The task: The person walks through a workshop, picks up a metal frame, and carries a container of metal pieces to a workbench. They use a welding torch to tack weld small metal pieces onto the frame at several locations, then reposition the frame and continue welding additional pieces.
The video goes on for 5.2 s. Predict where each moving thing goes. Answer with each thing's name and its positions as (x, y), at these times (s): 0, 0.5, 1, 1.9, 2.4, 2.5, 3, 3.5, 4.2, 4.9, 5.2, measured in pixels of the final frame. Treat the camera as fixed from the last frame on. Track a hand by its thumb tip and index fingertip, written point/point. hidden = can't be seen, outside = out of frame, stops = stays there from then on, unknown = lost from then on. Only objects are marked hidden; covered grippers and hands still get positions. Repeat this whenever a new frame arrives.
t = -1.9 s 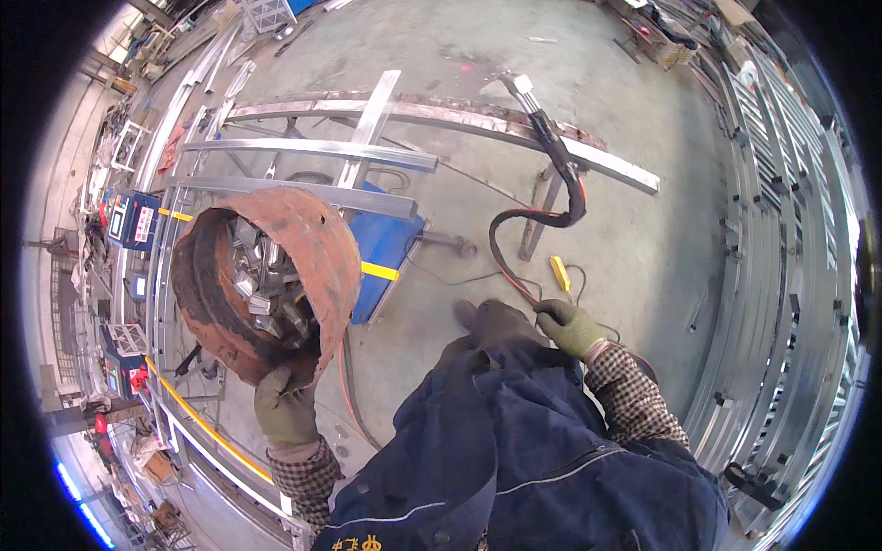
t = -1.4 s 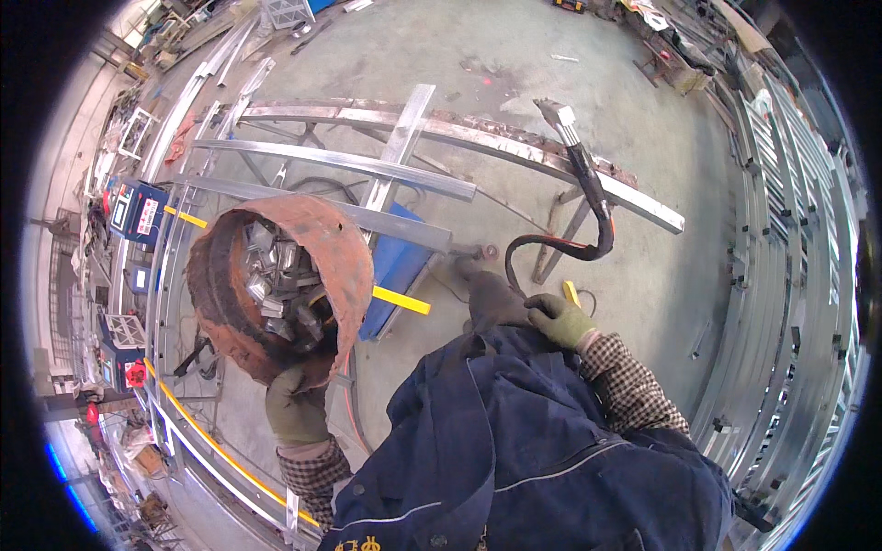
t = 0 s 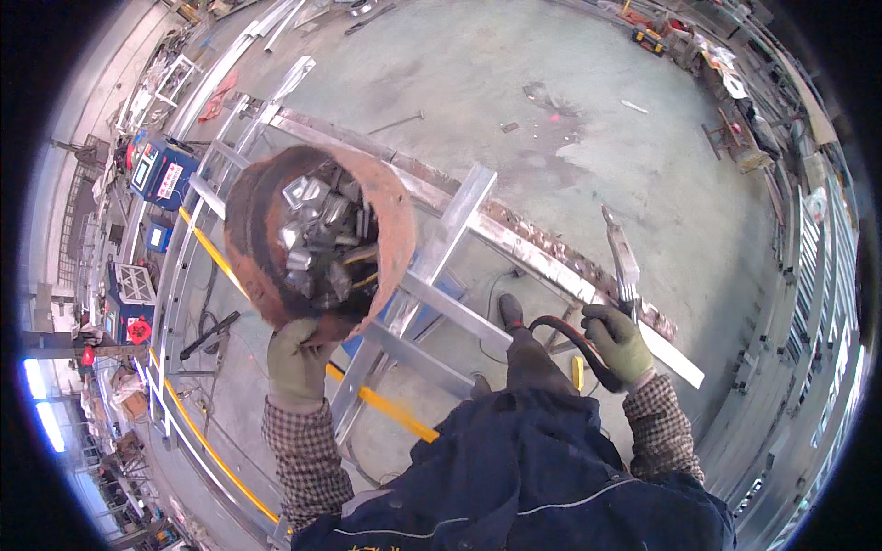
rusty metal bucket of end caps: (320, 242) (388, 165) (397, 167) (402, 162) (407, 145) (406, 145) (401, 154) (411, 154) (411, 152) (402, 144) (394, 145)
left hand: (302, 326)/(313, 319) (359, 221)/(367, 221) (366, 211)/(376, 219) (360, 180)/(354, 185) (450, 187)/(438, 181) (445, 189)/(435, 184) (408, 216)/(405, 208) (433, 200)/(419, 189) (424, 206)/(411, 201) (406, 192)/(388, 189) (390, 197)/(373, 193)
right hand: (591, 325)/(587, 314) (652, 297)/(653, 281) (611, 285)/(629, 258) (616, 279)/(632, 250) (619, 279)/(630, 255) (619, 279)/(631, 256) (618, 279)/(630, 262) (623, 291)/(631, 279) (621, 287)/(630, 274) (619, 281)/(626, 274) (620, 281)/(630, 267)

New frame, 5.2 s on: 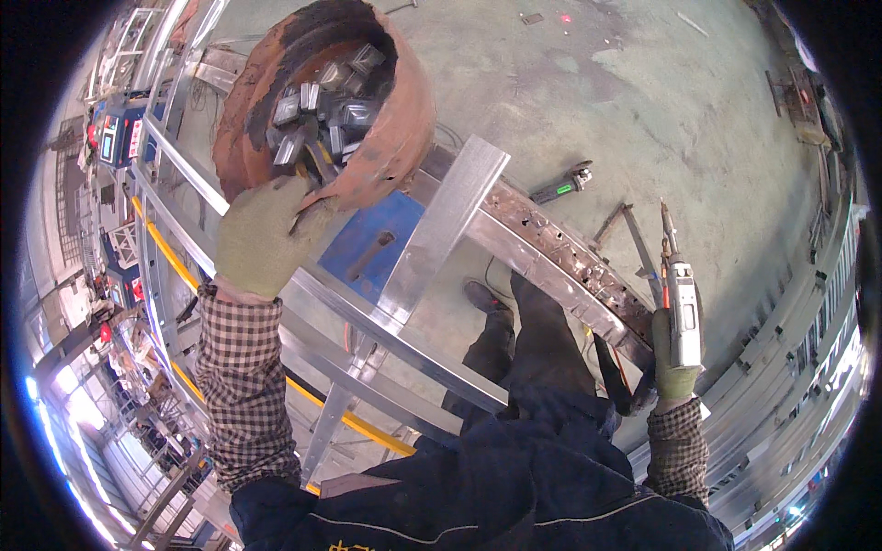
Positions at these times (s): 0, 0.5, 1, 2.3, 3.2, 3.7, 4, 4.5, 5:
rusty metal bucket of end caps: (324, 107) (298, 104) (292, 120) (304, 124) (306, 123) (293, 135) (292, 135) (293, 130) (299, 140)
silver welding torch with black cable: (682, 306) (685, 300) (781, 331) (469, 183) (482, 181) (488, 178) (477, 182) (501, 169) (495, 184)
left hand: (328, 205)/(301, 201) (319, 181)/(298, 179) (327, 181)/(316, 170) (327, 186)/(322, 169) (329, 186)/(326, 179) (317, 179)/(318, 170) (319, 189)/(315, 181) (325, 194)/(308, 182) (321, 208)/(301, 200)
right hand: (662, 315)/(679, 294) (661, 315)/(673, 296) (750, 359)/(747, 357) (511, 194)/(419, 153) (517, 189)/(440, 148) (520, 186)/(446, 147) (503, 191)/(437, 151) (518, 173)/(457, 138) (531, 216)/(452, 149)

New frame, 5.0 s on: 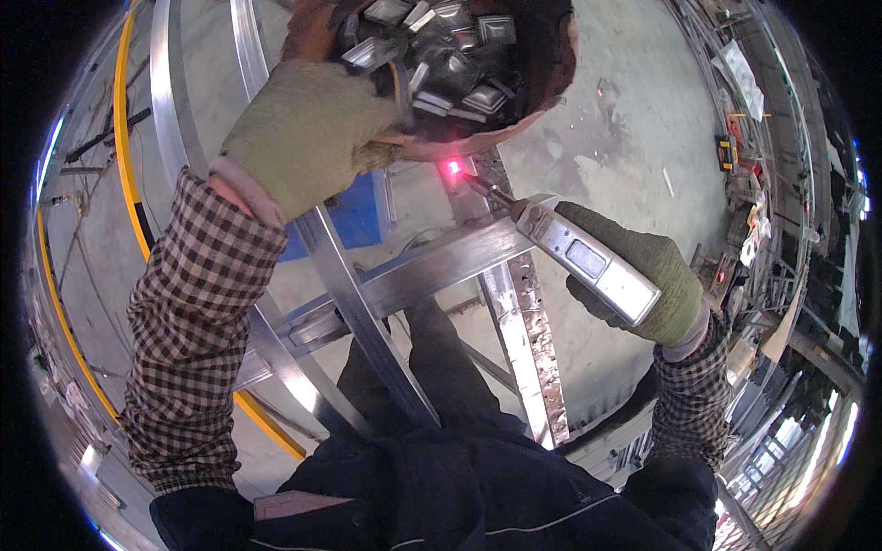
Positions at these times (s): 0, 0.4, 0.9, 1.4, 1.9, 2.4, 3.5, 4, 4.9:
rusty metal bucket of end caps: (431, 66) (446, 69) (446, 70) (446, 72) (448, 72) (449, 70) (450, 67) (451, 79) (453, 81)
silver welding torch with black cable: (579, 256) (580, 255) (576, 255) (576, 248) (572, 246) (572, 244) (575, 238) (596, 234) (588, 234)
left hand: (384, 146)/(366, 119) (401, 138)/(396, 107) (401, 135)/(398, 108) (404, 134)/(400, 107) (406, 133)/(404, 102) (408, 141)/(393, 118) (404, 128)/(405, 100) stops
right hand: (584, 292)/(569, 209) (582, 287)/(567, 204) (576, 288)/(564, 208) (575, 282)/(564, 208) (570, 266)/(560, 198) (576, 273)/(562, 200) (567, 268)/(561, 199) (581, 268)/(580, 218) (575, 267)/(570, 204)

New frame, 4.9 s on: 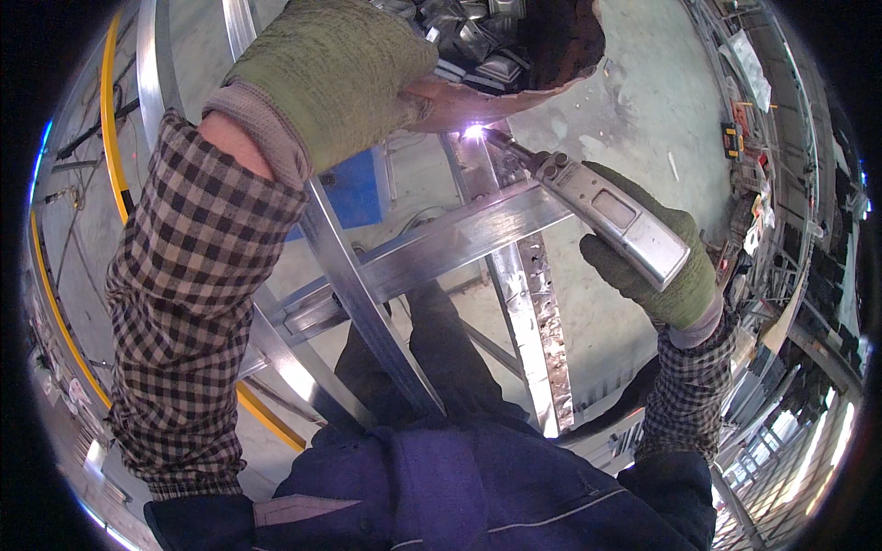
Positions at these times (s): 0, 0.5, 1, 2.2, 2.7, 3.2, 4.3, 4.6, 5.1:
left hand: (403, 97)/(405, 63) (399, 95)/(403, 61) (407, 93)/(409, 59) (492, 58)/(531, 10) (497, 58)/(550, 3) (450, 73)/(468, 38) (440, 82)/(421, 59) (444, 91)/(424, 71) (448, 92)/(428, 71)
right hand: (592, 249)/(588, 181) (589, 248)/(589, 189) (593, 248)/(592, 184) (590, 250)/(594, 205) (593, 249)/(599, 203) (598, 258)/(600, 221) (584, 253)/(585, 211) (588, 257)/(591, 219) (589, 251)/(594, 213)

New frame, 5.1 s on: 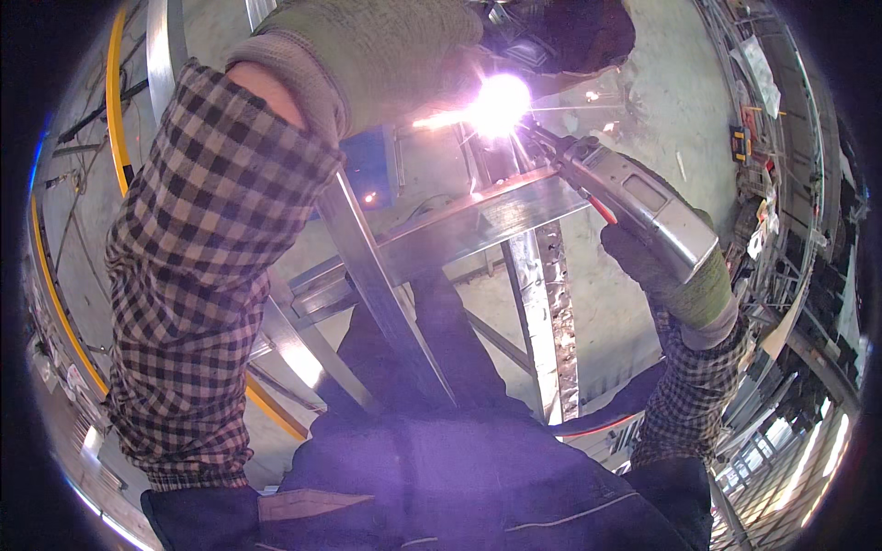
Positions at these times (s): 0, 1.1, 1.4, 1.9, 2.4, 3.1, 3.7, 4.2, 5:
rusty metal bucket of end caps: (500, 34) (505, 39) (505, 39) (506, 44) (478, 26) (491, 2) stops
silver welding torch with black cable: (634, 200) (638, 204) (639, 204) (653, 218) (657, 240) (689, 262) (626, 309) (585, 303) (611, 284)
left hand: (481, 69)/(459, 47) (474, 75)/(458, 56) (466, 76)/(451, 57) (446, 82)/(429, 63) (429, 73)/(424, 42) (298, 120)/(270, 52) (289, 127)/(281, 65) outside (216, 436)/(227, 408)
right hand: (612, 240)/(616, 203) (612, 242)/(617, 212) (611, 237)/(615, 207) (617, 267)/(624, 228) (639, 282)/(645, 245) (669, 296)/(672, 275) (603, 334)/(607, 316) (566, 326)/(605, 301) (590, 319)/(632, 287)

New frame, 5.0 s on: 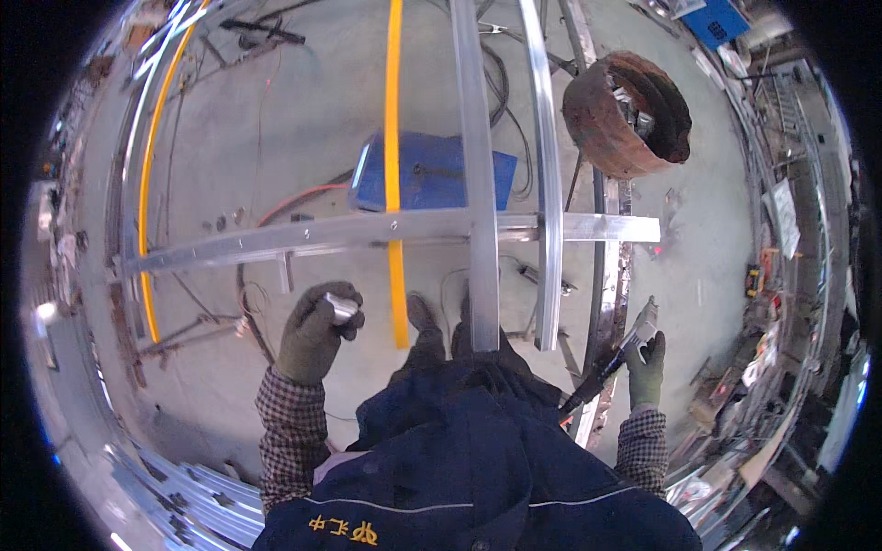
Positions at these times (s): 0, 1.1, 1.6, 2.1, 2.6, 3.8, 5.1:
small square metal end cap: (340, 309) (472, 358) (478, 360) (482, 359) (484, 363) (498, 358) (491, 358)
left hand: (325, 296)/(345, 284) (474, 368)/(468, 347) (469, 369)/(469, 345) (482, 368)/(471, 338) (488, 366)/(477, 345) (505, 364)/(493, 352) (479, 344)/(506, 317)
right hand: (629, 343)/(658, 330) (480, 363)/(475, 355) (478, 359)/(471, 345) (488, 358)/(481, 336) (495, 357)/(486, 345) (507, 348)/(503, 350) (465, 364)/(504, 321)

